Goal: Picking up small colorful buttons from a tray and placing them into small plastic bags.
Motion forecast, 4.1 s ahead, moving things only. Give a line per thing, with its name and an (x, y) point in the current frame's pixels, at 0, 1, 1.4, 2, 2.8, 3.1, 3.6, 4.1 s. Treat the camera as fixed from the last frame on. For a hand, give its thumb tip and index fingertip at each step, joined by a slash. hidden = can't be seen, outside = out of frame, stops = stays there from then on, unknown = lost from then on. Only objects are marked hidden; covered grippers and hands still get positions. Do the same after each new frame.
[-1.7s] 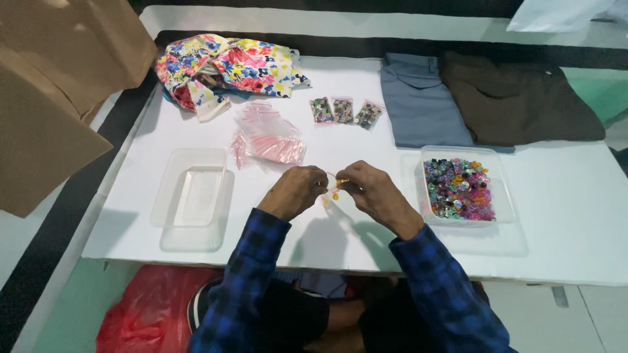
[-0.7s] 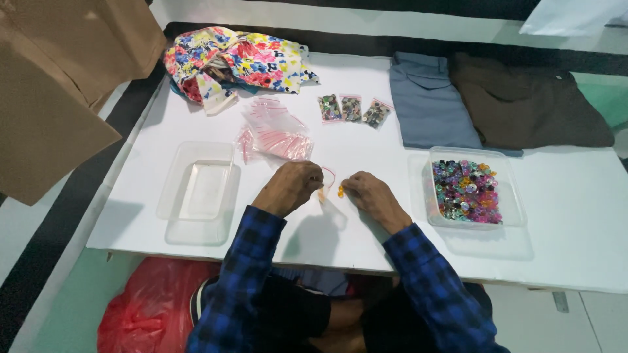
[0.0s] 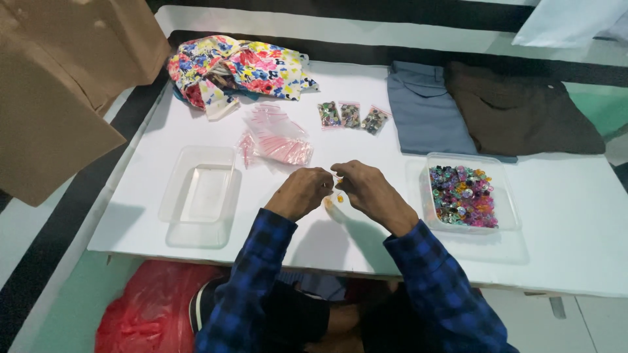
small clear zip bag: (329, 193) (328, 190) (331, 186) (332, 203) (326, 202) (302, 183) (213, 163) (214, 175)
orange button: (341, 199) (339, 178) hidden hidden hidden hidden hidden hidden
left hand: (328, 190)/(327, 191) (324, 187)/(323, 186) (329, 186)/(326, 184) (339, 192)/(326, 184) (330, 190)/(327, 187) (298, 169)/(291, 172) (199, 157)/(185, 155) (202, 165)/(192, 158)
right hand: (339, 184)/(332, 170) (341, 180)/(336, 172) (332, 203)/(346, 162) (343, 195)/(337, 182) (336, 188)/(331, 188) (317, 193)/(319, 174) (230, 155)/(230, 146) (232, 168)/(222, 154)

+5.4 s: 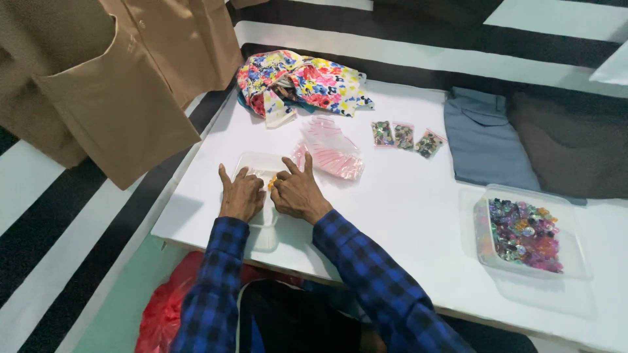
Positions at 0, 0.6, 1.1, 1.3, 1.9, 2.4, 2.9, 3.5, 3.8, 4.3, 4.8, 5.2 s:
left hand: (262, 194)/(262, 189) (289, 168)/(288, 167) (450, 208)/(456, 202) (500, 237)/(506, 233) (488, 233)/(503, 220) (494, 235)/(508, 223) (519, 241)/(514, 236) (507, 238)/(515, 230) (507, 235)/(510, 236) (513, 235)/(516, 238) (509, 237)/(517, 231) (514, 226)/(521, 219)
right hand: (274, 188)/(277, 187) (309, 175)/(310, 169) (520, 200)/(512, 189) (562, 228)/(550, 226) (526, 225)/(523, 222) (534, 233)/(526, 225) (555, 233)/(538, 222) (549, 242)/(540, 233) (553, 239)/(545, 228) (560, 232)/(548, 221) (545, 244)/(543, 242) (553, 236)/(534, 226)

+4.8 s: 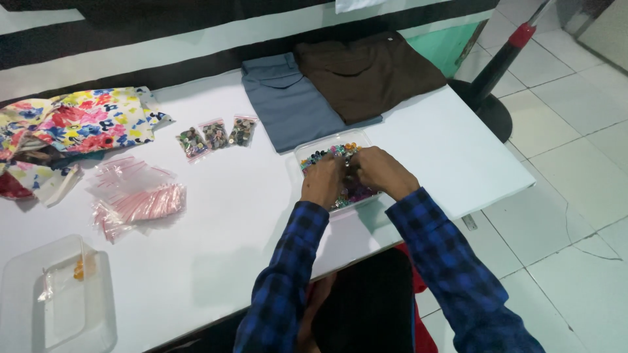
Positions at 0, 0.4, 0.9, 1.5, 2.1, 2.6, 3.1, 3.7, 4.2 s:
left hand: (338, 177)/(342, 169) (331, 169)/(334, 160) (336, 171)/(337, 171) (322, 173)/(331, 166) (324, 170)/(334, 163) (327, 166)/(333, 162) (328, 169)/(332, 164) (334, 163)/(337, 156) (337, 164)/(339, 154)
right hand: (359, 170)/(360, 168) (355, 164)/(344, 161) (354, 168)/(345, 165) (349, 178)/(341, 179) (350, 186)/(351, 183) (346, 182)/(348, 174) (347, 193)/(348, 190) (342, 155)/(344, 162) (339, 153)/(339, 158)

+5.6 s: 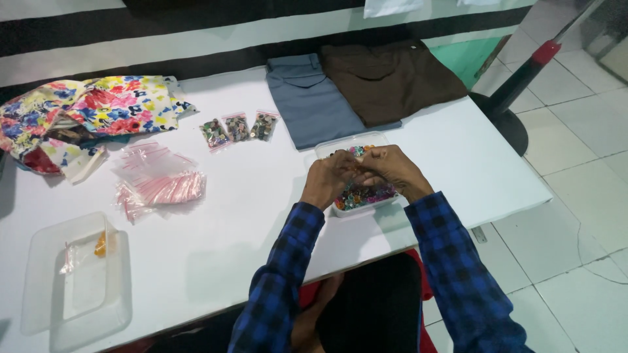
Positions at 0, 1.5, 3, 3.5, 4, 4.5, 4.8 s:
left hand: (355, 172)/(355, 158) (256, 213)/(255, 200) (257, 217)/(252, 197) (255, 217)/(244, 196) (325, 178)/(325, 173) (343, 178)/(350, 156) (343, 174)/(348, 166)
right hand: (354, 160)/(356, 164) (257, 206)/(257, 199) (262, 214)/(260, 198) (262, 215)/(261, 194) (364, 160)/(360, 153) (371, 156)/(365, 151) (371, 158)/(364, 157)

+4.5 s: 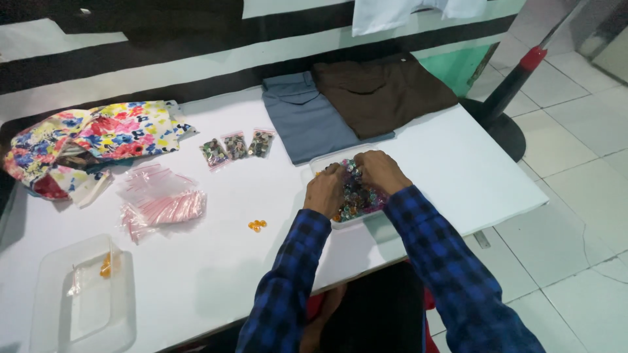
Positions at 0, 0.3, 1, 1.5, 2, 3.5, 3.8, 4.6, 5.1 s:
left hand: (338, 192)/(344, 170) (338, 188)/(342, 180) (348, 177)/(345, 169) (345, 174)/(345, 166) (338, 175)/(345, 168) (340, 179)/(341, 174) stops
right hand: (363, 169)/(357, 164) (362, 172)/(356, 171) (351, 171)/(350, 167) (347, 168)/(346, 166) (353, 173)/(343, 167) (353, 170)/(349, 169) (364, 164)/(359, 163) (358, 164)/(355, 163) (354, 164)/(352, 161)

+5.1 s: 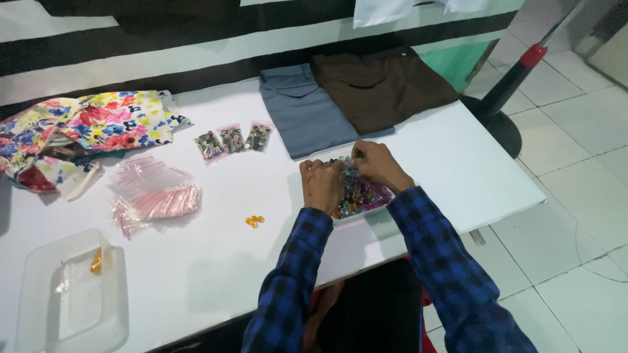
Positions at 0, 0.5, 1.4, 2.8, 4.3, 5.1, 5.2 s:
bunch of orange buttons: hidden hidden hidden (332, 176) (255, 231) stops
left hand: (342, 176)/(341, 173) (348, 176)/(349, 172) (352, 192)/(351, 194) (334, 180)/(330, 174) (254, 237)/(251, 226) (259, 236)/(257, 225) (260, 237)/(258, 226)
right hand: (355, 161)/(352, 157) (366, 170)/(365, 166) (367, 189)/(363, 183) (341, 175)/(338, 160) (261, 238)/(255, 224) stops

